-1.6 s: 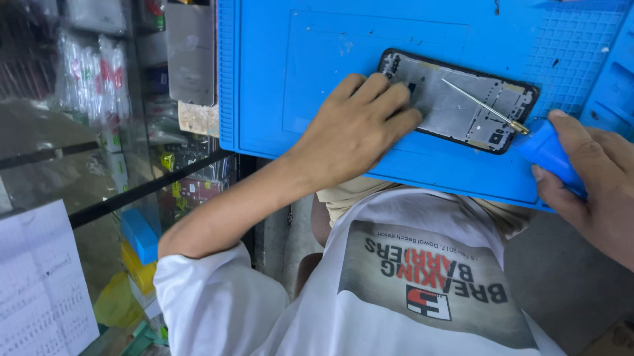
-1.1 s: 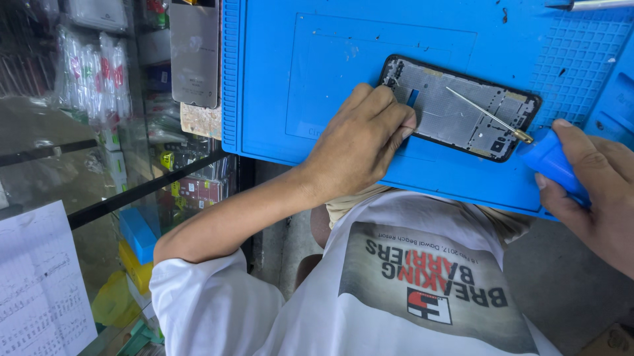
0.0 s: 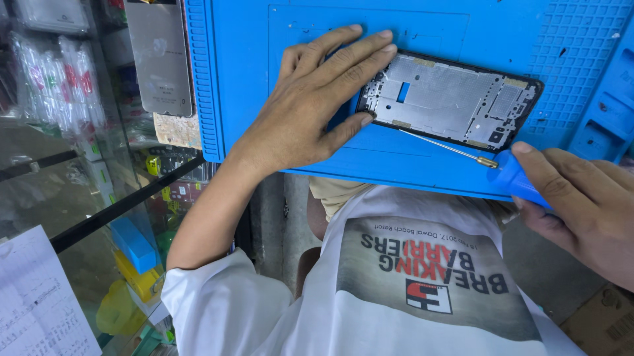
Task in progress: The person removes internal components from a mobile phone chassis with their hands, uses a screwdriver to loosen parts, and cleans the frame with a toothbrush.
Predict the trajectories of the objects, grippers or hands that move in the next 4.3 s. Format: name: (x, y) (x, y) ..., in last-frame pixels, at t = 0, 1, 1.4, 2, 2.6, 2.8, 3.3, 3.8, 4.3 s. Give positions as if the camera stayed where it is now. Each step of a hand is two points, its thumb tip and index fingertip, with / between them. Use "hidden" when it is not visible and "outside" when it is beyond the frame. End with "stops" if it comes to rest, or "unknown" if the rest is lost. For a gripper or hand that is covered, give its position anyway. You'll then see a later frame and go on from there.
phone chassis with black rim: (448, 101) (448, 99) (447, 100) (452, 103) (455, 102) (461, 98) (456, 99) (451, 101) (461, 102)
blue electric screwdriver: (518, 178) (510, 170) (503, 169) (501, 169) (489, 165) (489, 163) (502, 168) (546, 184) (507, 173)
left hand: (362, 124)/(391, 48) (367, 123)/(387, 63) (368, 122)/(385, 65) (351, 123)/(379, 57) (349, 121)/(380, 59) (350, 123)/(381, 58) (357, 126)/(381, 65) stops
right hand: (524, 196)/(522, 144) (524, 192)/(514, 142) (519, 192)/(509, 139) (513, 193)/(503, 138) (499, 191)/(488, 136) (495, 191)/(485, 135) (506, 195)/(499, 138) (547, 200)/(542, 150) (514, 200)/(505, 139)

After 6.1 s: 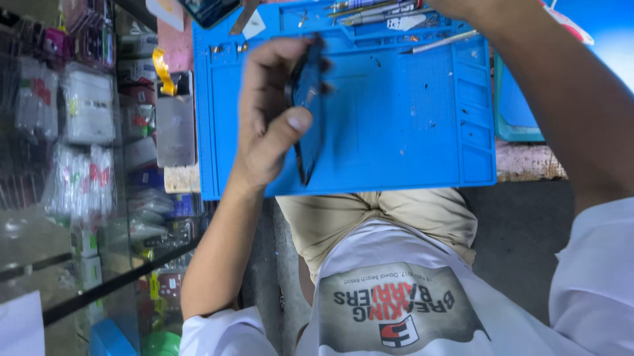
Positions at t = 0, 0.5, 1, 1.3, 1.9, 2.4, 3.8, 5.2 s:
phone chassis with black rim: (308, 107) (377, 134) (368, 109) (354, 122) (332, 114) (326, 116) (347, 104) (363, 107)
white toothbrush: hidden hidden hidden outside (405, 58) (319, 107) (475, 110) (371, 136)
left hand: (311, 117)/(300, 58) (390, 89)/(390, 96) (353, 166)/(313, 108) (329, 175)/(309, 138) (316, 169)/(305, 147) (331, 172)/(317, 136) (323, 157)/(307, 103) (345, 158)/(280, 104)

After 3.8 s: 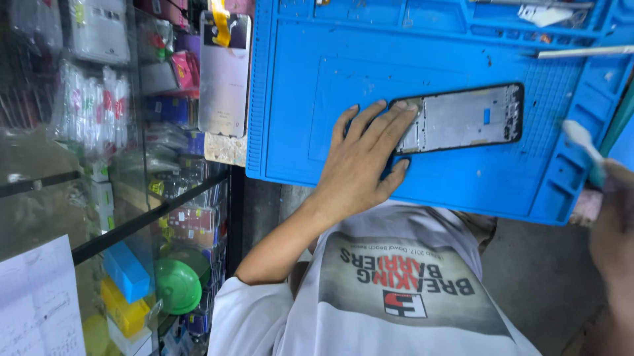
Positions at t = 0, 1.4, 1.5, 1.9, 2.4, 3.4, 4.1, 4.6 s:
phone chassis with black rim: (457, 119) (463, 120) (461, 123) (464, 124) (483, 119) (477, 123) stops
white toothbrush: (594, 158) (485, 170) (574, 114) hidden hidden (607, 58) stops
left hand: (402, 165)/(410, 106) (422, 168)/(375, 98) (421, 169)/(376, 100) (422, 168)/(384, 100) (434, 166)/(409, 101) (436, 172)/(415, 106) stops
right hand: (566, 206)/(559, 176) (498, 176)/(498, 151) (539, 155)/(541, 126) (594, 123)/(591, 103) (496, 189)/(505, 177) (468, 200)/(475, 180) (475, 200)/(486, 177) (480, 186)/(487, 165)

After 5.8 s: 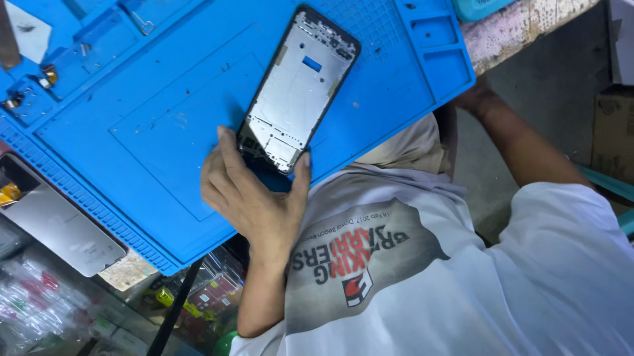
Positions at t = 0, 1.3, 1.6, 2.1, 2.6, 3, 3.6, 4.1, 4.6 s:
phone chassis with black rim: (299, 94) (321, 144) (285, 153) (282, 130) (281, 132) (282, 130) (285, 130) stops
white toothbrush: outside outside (409, 15) (257, 180) (282, 110) (325, 105) (351, 113) (313, 170) (426, 2)
left hand: (307, 155)/(222, 132) (312, 193)/(241, 157) (306, 204)/(278, 164) (340, 191)/(301, 151) (337, 185)/(294, 145) (336, 180)/(294, 141) (332, 179)/(291, 139) (270, 198)/(171, 166) (270, 198)/(159, 164)
right hand: (428, 84)/(423, 62) (446, 26)/outside (451, 19)/(455, 8) (309, 138)/(308, 123) (347, 95)/(338, 88) (407, 92)/(386, 81) (410, 94)/(387, 79) (368, 177)/(330, 158) (482, 27)/(469, 8)

